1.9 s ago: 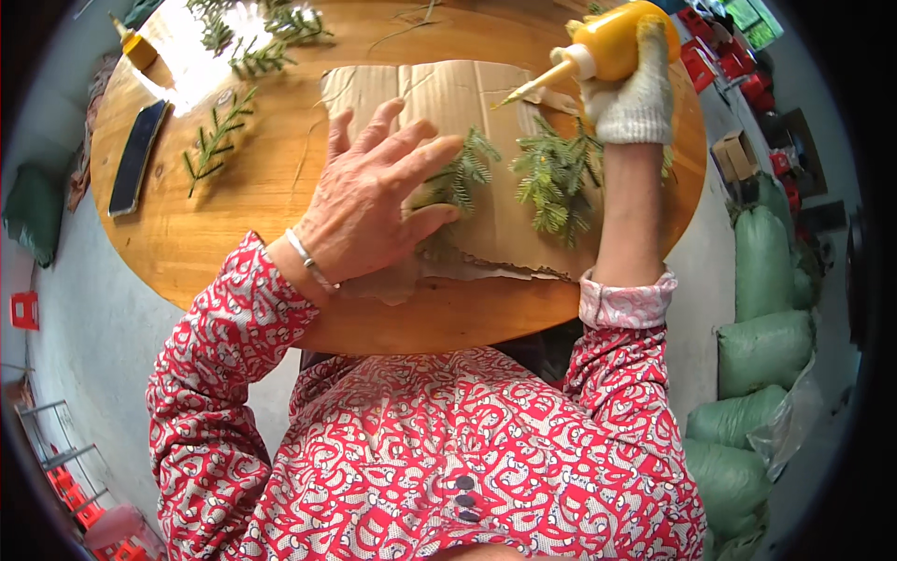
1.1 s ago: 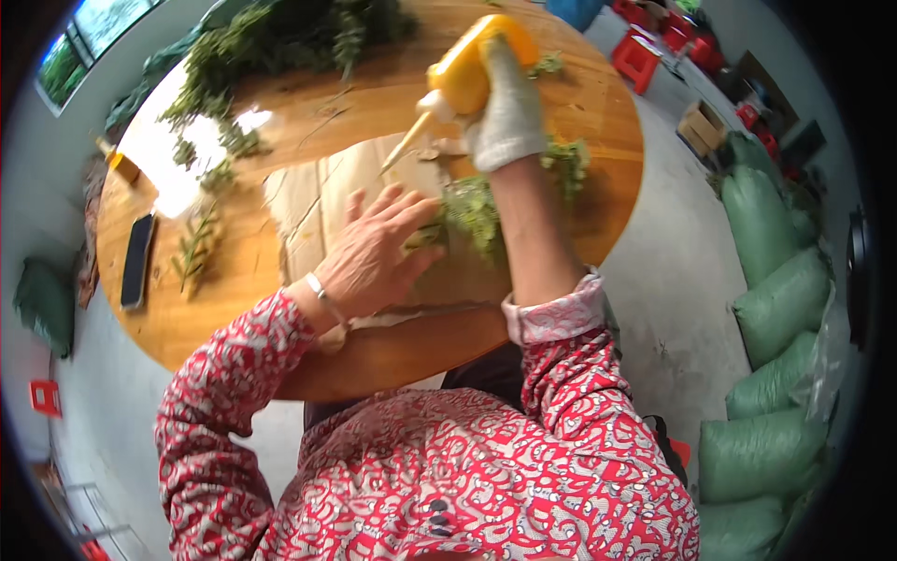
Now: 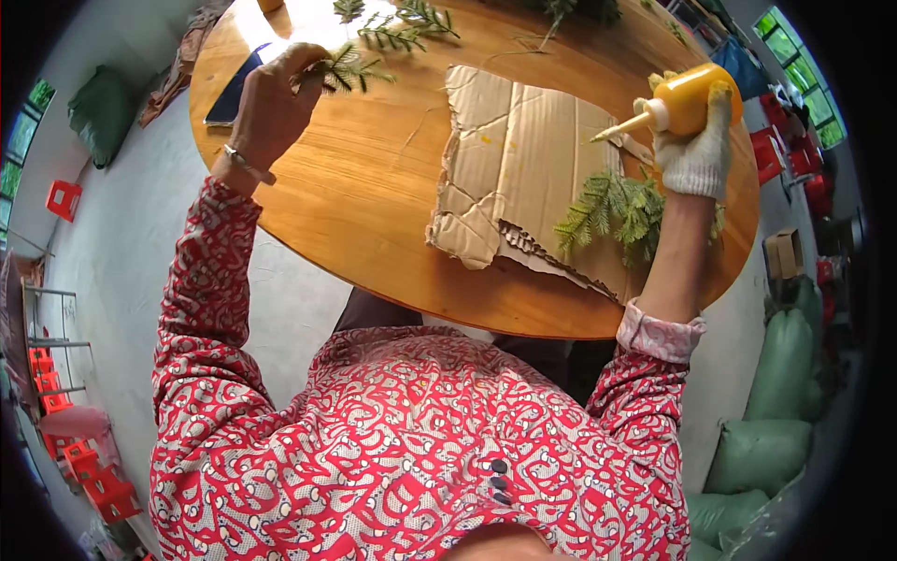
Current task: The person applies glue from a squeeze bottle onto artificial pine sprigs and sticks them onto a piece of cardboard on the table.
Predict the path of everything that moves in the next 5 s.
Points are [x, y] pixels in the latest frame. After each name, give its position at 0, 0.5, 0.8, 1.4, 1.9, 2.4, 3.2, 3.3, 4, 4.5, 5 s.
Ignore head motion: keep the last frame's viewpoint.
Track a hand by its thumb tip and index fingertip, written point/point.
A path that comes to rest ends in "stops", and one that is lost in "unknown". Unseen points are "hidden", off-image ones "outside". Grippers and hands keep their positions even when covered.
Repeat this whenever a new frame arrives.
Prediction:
large yellow glue squeeze bottle: [691, 100] [694, 97] [690, 93] [664, 93] [634, 106] [646, 103] [700, 102] [682, 100] [673, 106] [693, 101] [752, 96]
artificial pine sprig: [346, 67] [518, 171] [521, 159] [536, 176] [535, 189] [539, 191] [565, 196] [555, 183] [552, 191] [557, 189] [572, 181]
left hand: [328, 82]/[338, 69] [511, 166]/[533, 162] [517, 167]/[532, 130] [514, 213]/[535, 160] [500, 223]/[528, 168] [503, 222]/[531, 166] [533, 237]/[570, 167] [524, 232]/[557, 164] [529, 227]/[555, 161] [541, 228]/[567, 160] [560, 222]/[582, 154]
right hand: [716, 92]/[694, 79] [715, 82]/[689, 76] [713, 82]/[687, 76] [695, 74]/[667, 67] [662, 81]/[636, 69] [669, 84]/[646, 69] [721, 94]/[696, 73] [698, 94]/[677, 75] [692, 111]/[676, 100] [719, 95]/[699, 80] [784, 94]/[738, 66]

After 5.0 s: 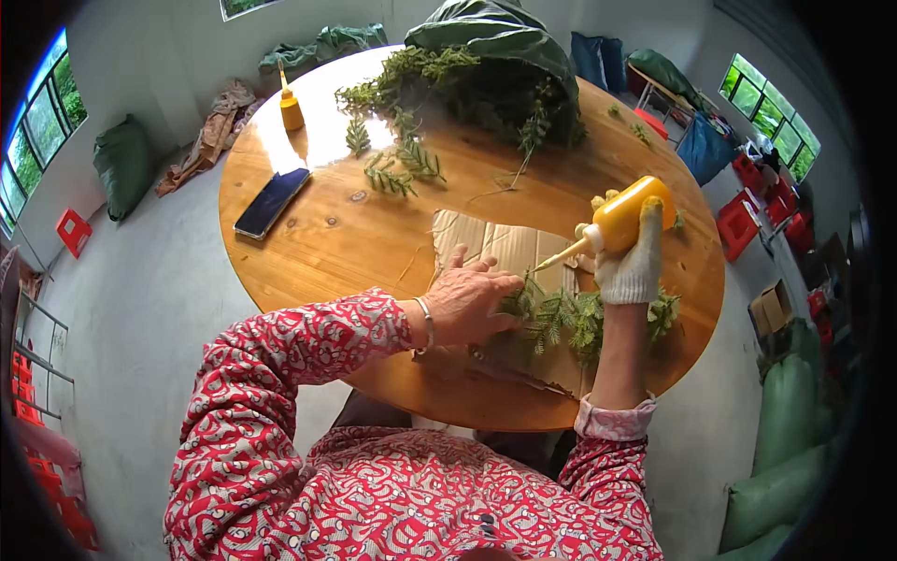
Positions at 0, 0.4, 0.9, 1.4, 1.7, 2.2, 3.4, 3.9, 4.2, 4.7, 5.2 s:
large yellow glue squeeze bottle: [629, 215] [628, 218] [609, 221] [606, 228] [612, 228] [590, 230] [573, 238] [582, 237] [584, 240] stops
artificial pine sprig: [388, 178] [388, 178] [387, 176] [395, 174] [504, 270] [499, 283] [507, 292] [513, 292] stops
left hand: [505, 326]/[519, 282] [487, 295]/[499, 257] [391, 191]/[387, 163] [402, 206]/[408, 199] [501, 300]/[516, 291] [491, 309]/[494, 283] [483, 327]/[501, 285] stops
right hand: [650, 203]/[623, 194] [652, 212]/[628, 198] [632, 211]/[604, 198] [622, 215]/[604, 205] [628, 211]/[610, 207] [606, 212]/[590, 205] [583, 221]/[575, 217] [592, 226]/[587, 217] [593, 228]/[590, 216] [592, 231]/[592, 220] [593, 230]/[598, 222]

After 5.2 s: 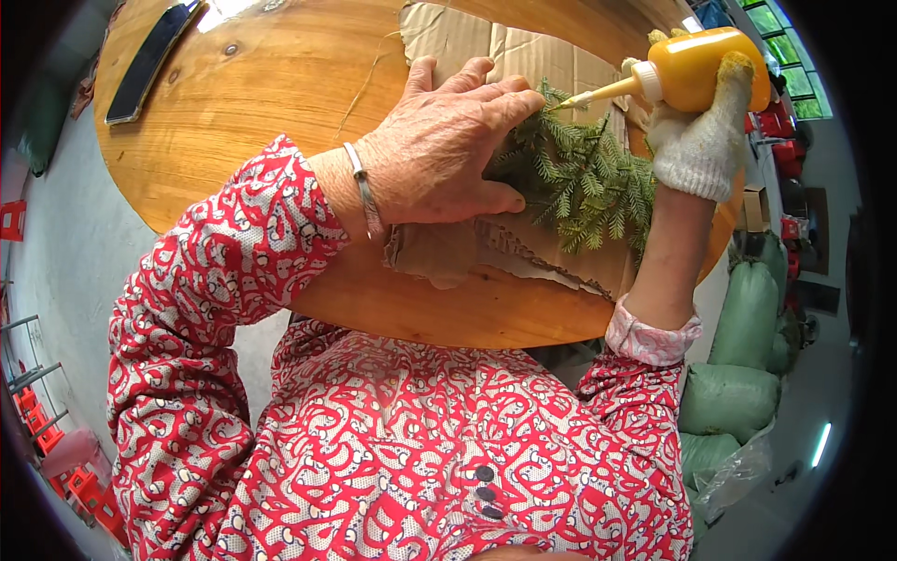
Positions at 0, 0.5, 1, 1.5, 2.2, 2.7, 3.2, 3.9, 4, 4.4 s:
large yellow glue squeeze bottle: [704, 72] [709, 68] [717, 67] [717, 70] [744, 87] [785, 79] [771, 40] [757, 50] [742, 55] [727, 59]
artificial pine sprig: [575, 161] [575, 161] [575, 161] [575, 161] [575, 161] [694, 194] hidden hidden hidden hidden
artificial pine sprig: [540, 129] [547, 124] [555, 120] [555, 126] [588, 124] [623, 158] [580, 166] stops
artificial pine sprig: outside outside outside outside outside outside outside outside outside [435, 79]
right hand: [731, 51]/[710, 44] [736, 51]/[718, 51] [744, 61]/[727, 55] [744, 57]/[721, 50] [722, 77]/[733, 59] unknown

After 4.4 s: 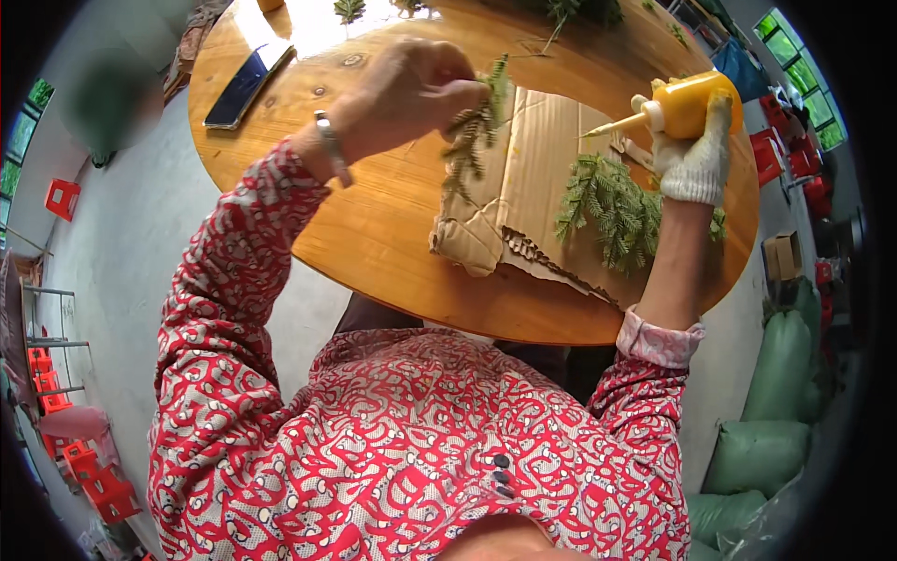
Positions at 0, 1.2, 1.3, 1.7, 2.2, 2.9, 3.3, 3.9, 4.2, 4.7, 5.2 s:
large yellow glue squeeze bottle: [694, 105] [676, 100] [672, 99] [668, 108] [664, 107] [658, 107] [667, 106] [679, 105] [679, 104] [690, 111] [688, 116]
artificial pine sprig: [475, 129] [542, 156] [539, 154] [545, 163] stops
left hand: [478, 102]/[477, 100] [520, 190]/[534, 143] [518, 190]/[529, 143] [519, 201]/[535, 152] [514, 192]/[544, 139] [510, 191]/[542, 137] unknown
right hand: [719, 95]/[686, 86] [701, 88]/[679, 77] [695, 88]/[673, 75] [692, 95]/[669, 81] [691, 89]/[663, 75] [682, 89]/[655, 73] [685, 88]/[662, 72] [699, 90]/[681, 79] [699, 90]/[682, 81] [710, 96]/[693, 88] [708, 114]/[694, 108]

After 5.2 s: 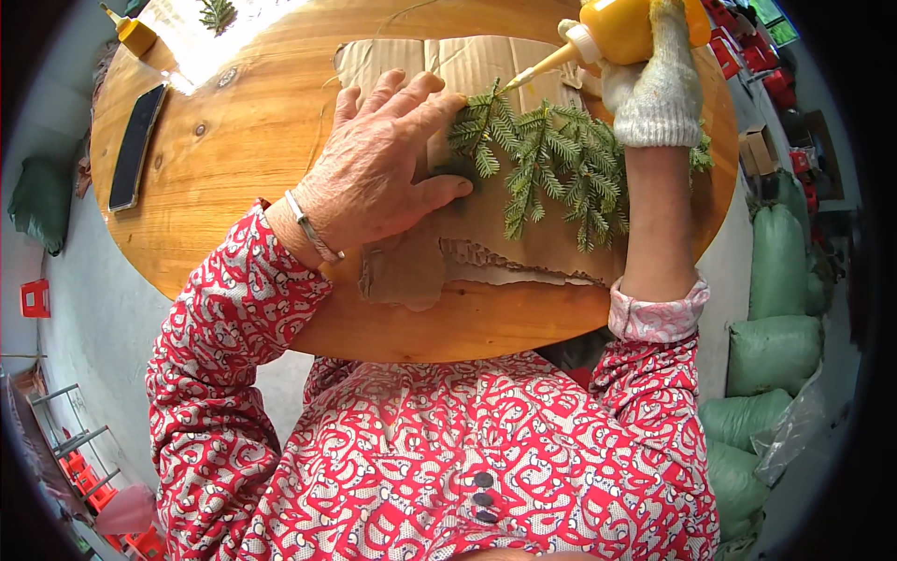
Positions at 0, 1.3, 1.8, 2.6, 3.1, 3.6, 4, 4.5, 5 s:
large yellow glue squeeze bottle: [638, 22] [637, 16] outside hidden outside outside [631, 5] [632, 9] [604, 10]
artificial pine sprig: [484, 126] [487, 119] [512, 134] [507, 199] stops
small artificial pine sprig: hidden hidden outside outside outside [140, 102] [325, 149] [350, 144] [381, 157]
left hand: [448, 182]/[462, 101] [438, 169]/[465, 101] [449, 195]/[469, 93] outside outside [160, 120]/[175, 98] [337, 163]/[352, 124] [376, 154]/[376, 89] [382, 184]/[395, 124]

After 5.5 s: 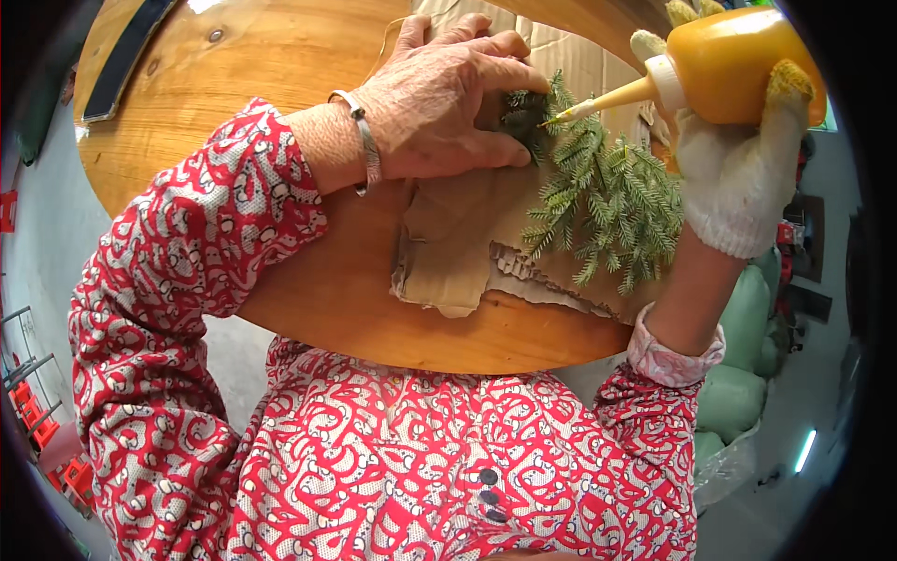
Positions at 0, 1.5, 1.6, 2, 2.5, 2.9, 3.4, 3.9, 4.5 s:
large yellow glue squeeze bottle: [739, 66] [732, 66] [732, 68] [735, 73] [737, 76] [767, 94] [817, 179] [828, 195] [842, 207]
small artificial pine sprig: [540, 115] [542, 113] [544, 113] [551, 113] [553, 110] [638, 109] [722, 154] [688, 3] hidden
right hand: [780, 76]/[743, 21] [771, 66]/[746, 32] [770, 68]/[747, 34] [768, 76]/[748, 43] [767, 78]/[750, 61] [796, 109]/[761, 74] [837, 199]/[815, 162] [846, 214]/[826, 172] unknown

